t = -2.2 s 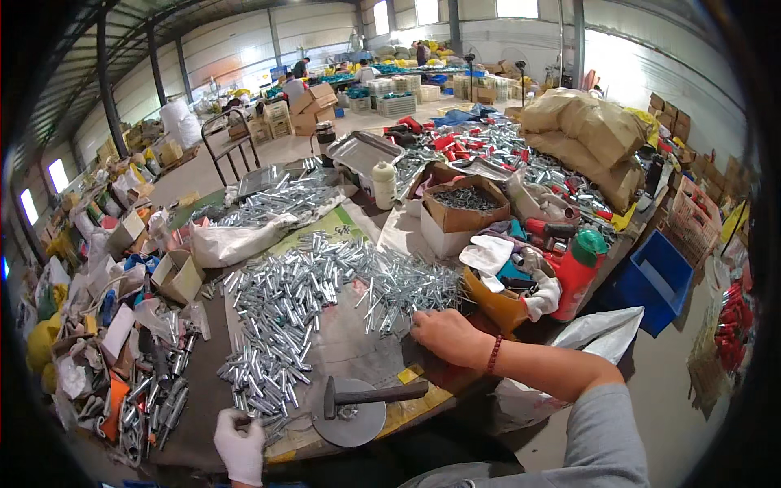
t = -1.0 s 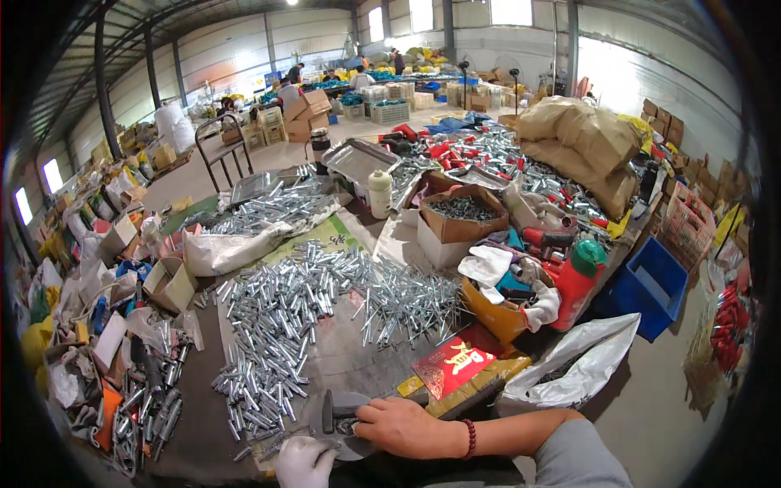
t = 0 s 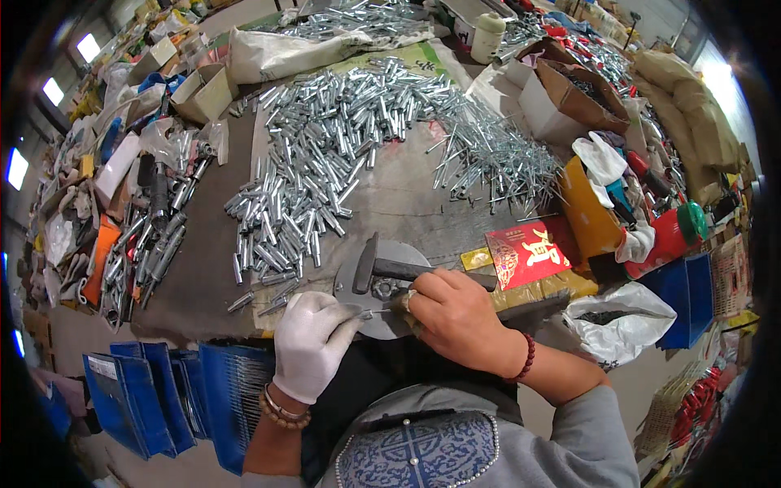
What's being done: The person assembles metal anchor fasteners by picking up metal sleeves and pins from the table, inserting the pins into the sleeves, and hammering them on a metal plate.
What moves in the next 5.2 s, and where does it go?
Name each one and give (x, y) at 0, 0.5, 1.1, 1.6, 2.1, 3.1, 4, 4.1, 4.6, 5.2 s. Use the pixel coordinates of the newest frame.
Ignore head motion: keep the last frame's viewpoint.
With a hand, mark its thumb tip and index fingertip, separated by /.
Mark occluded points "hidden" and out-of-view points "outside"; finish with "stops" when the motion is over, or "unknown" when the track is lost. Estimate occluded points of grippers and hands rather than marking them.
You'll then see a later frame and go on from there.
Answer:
silver metal sleeve: (361, 316) hidden hidden hidden hidden (349, 305) stops
left hand: (354, 323)/(352, 313) (375, 308)/(368, 301) (375, 298)/(369, 290) (382, 299)/(376, 290) (384, 307)/(377, 299) (119, 398)/(116, 370) (245, 230)/(247, 224) (245, 216)/(245, 211) (255, 157)/(252, 154) (258, 124)/(255, 120)
right hand: (417, 319)/(416, 311) (437, 280)/(431, 268) (440, 284)/(437, 267) (426, 286)/(430, 262) (435, 289)/(436, 275) (428, 294)/(425, 279) (422, 311)/(415, 303) (421, 311)/(414, 303) (415, 322)/(409, 307) (408, 331)/(412, 318)

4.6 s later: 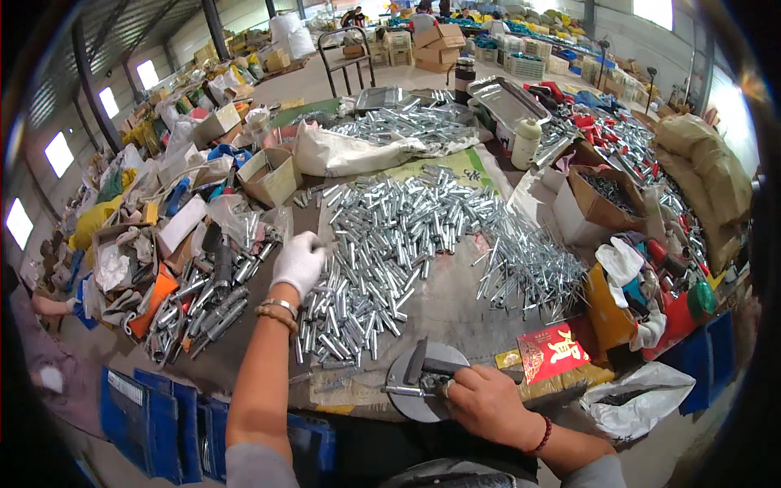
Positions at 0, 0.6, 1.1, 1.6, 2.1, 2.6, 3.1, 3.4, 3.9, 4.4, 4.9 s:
thin metal pin: (432, 394) (425, 401) (415, 396) (419, 394) (423, 392) (428, 395) (429, 397) (432, 396) (445, 393) hidden hidden
left hand: (320, 251)/(316, 247) (319, 215)/(316, 210) (327, 234)/(325, 233) (480, 288)/(476, 268) (395, 400)/(393, 391) (401, 400)/(400, 392) (404, 405)/(400, 398) (401, 408)/(397, 404) (402, 407)/(399, 401) (408, 405)/(403, 400) unknown
right hand: (452, 408)/(449, 396) (446, 415)/(451, 405) (443, 413)/(444, 404) (447, 411)/(445, 399) (450, 403)/(449, 391) (458, 400)/(455, 393) (453, 400)/(449, 393) (465, 385)/(461, 375) (487, 321)/(490, 316) (445, 398)/(441, 385) (440, 399)/(431, 387)

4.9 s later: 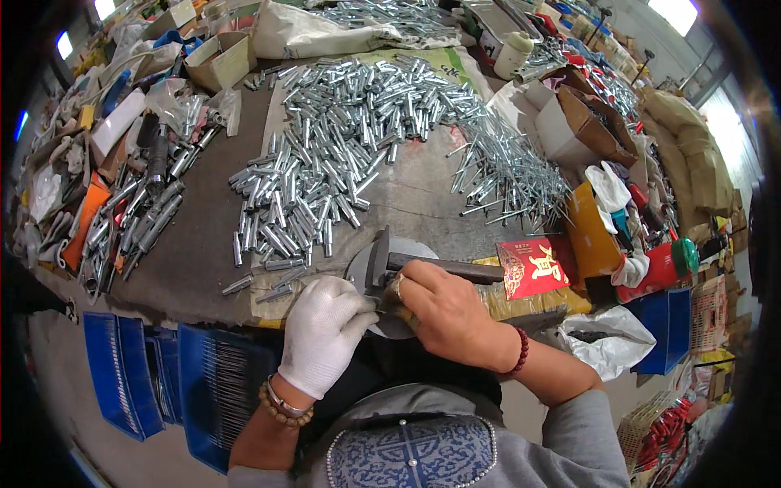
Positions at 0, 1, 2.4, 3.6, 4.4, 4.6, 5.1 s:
silver metal sleeve: hidden hidden (380, 311) (300, 325) hidden hidden hidden
thin metal pin: hidden hidden (414, 305) (334, 366) hidden hidden hidden
right hand: (410, 311)/(400, 294) (402, 315)/(397, 299) (452, 303)/(434, 279) (436, 335)/(432, 301) (467, 285)/(466, 258) (449, 301)/(446, 276) (436, 327)/(430, 307)

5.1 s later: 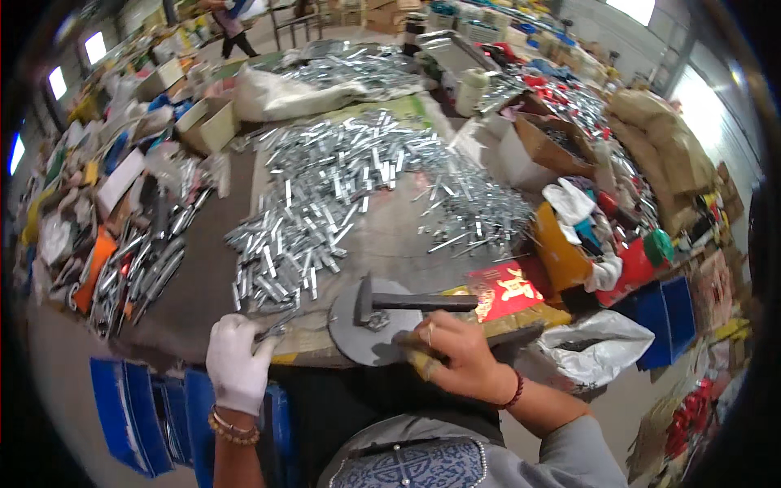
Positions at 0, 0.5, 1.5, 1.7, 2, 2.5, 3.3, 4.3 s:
silver metal sleeve: (265, 334) (297, 338) (370, 341) (373, 337) (371, 347) (371, 344) (371, 345) (375, 339)
left hand: (269, 341)/(257, 334) (339, 353)/(326, 347) (364, 345)/(359, 337) (364, 347)/(361, 337) (362, 354)/(361, 344) (359, 350)/(360, 341) stops
right hand: (418, 353)/(410, 335) (447, 252)/(447, 249) (420, 348)/(420, 338) (420, 347)/(420, 334) (418, 351)/(416, 340) (415, 349)/(412, 338) (453, 273)/(457, 263) (405, 338)/(398, 320)

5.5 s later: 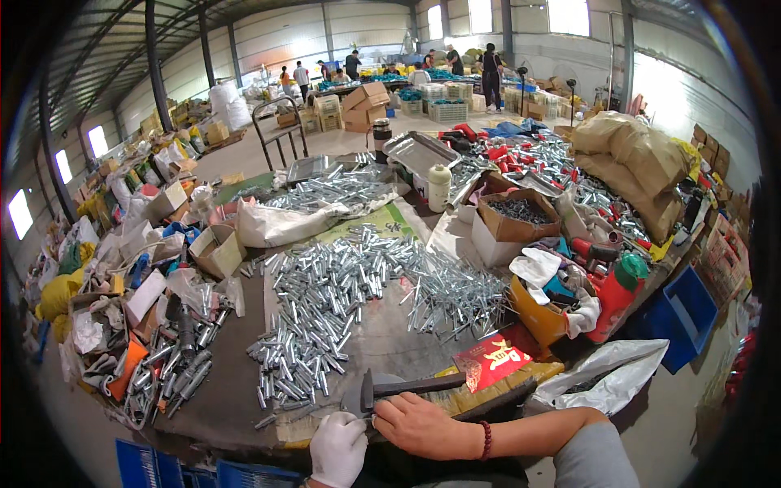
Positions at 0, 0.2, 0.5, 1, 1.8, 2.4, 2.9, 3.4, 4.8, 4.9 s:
hammer with dark handle: (409, 387) (409, 387) (409, 387) (407, 388) (418, 416) (426, 422) (416, 392) stops
thin metal pin: hidden hidden hidden (409, 417) (394, 423) (428, 411) (398, 425) (397, 455) hidden hidden
left hand: (365, 433)/(364, 426) (365, 438)/(365, 432) (368, 435)/(365, 430) (373, 435)/(371, 427) (371, 435)/(368, 429) (368, 435)/(367, 428) (365, 438)/(365, 428) (368, 451)/(347, 426) outside outside
right hand: (389, 432)/(384, 421) (390, 434)/(384, 423) (397, 430)/(387, 418) (433, 399)/(414, 382) (444, 429)/(417, 417) (445, 436)/(417, 423) (429, 412)/(411, 398) (410, 472)/(415, 458) (428, 405)/(418, 389) (421, 415)/(410, 400)

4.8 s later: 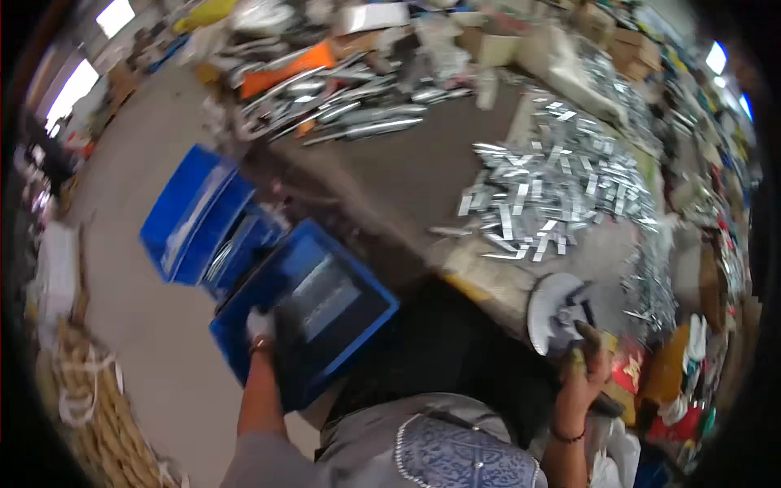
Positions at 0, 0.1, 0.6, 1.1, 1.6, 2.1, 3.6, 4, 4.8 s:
silver metal sleeve: hidden hidden (475, 252) (504, 296) (517, 312) (529, 329) (532, 331) (527, 333) (533, 334)
left hand: (253, 311)/(247, 307) (253, 295)/(248, 295) (465, 261)/(467, 249) (497, 306)/(500, 295) (519, 322)/(519, 313) (517, 328)/(526, 320) (520, 331)/(525, 325) (514, 334)/(522, 327) (520, 333)/(527, 326)
right hand: (571, 346)/(577, 324) (559, 349)/(565, 327) (553, 367)/(560, 349) (611, 318)/(615, 313) (560, 359)/(574, 343) (551, 361)/(562, 353) (604, 323)/(613, 314) (619, 319)/(628, 318) (554, 349)/(565, 334)

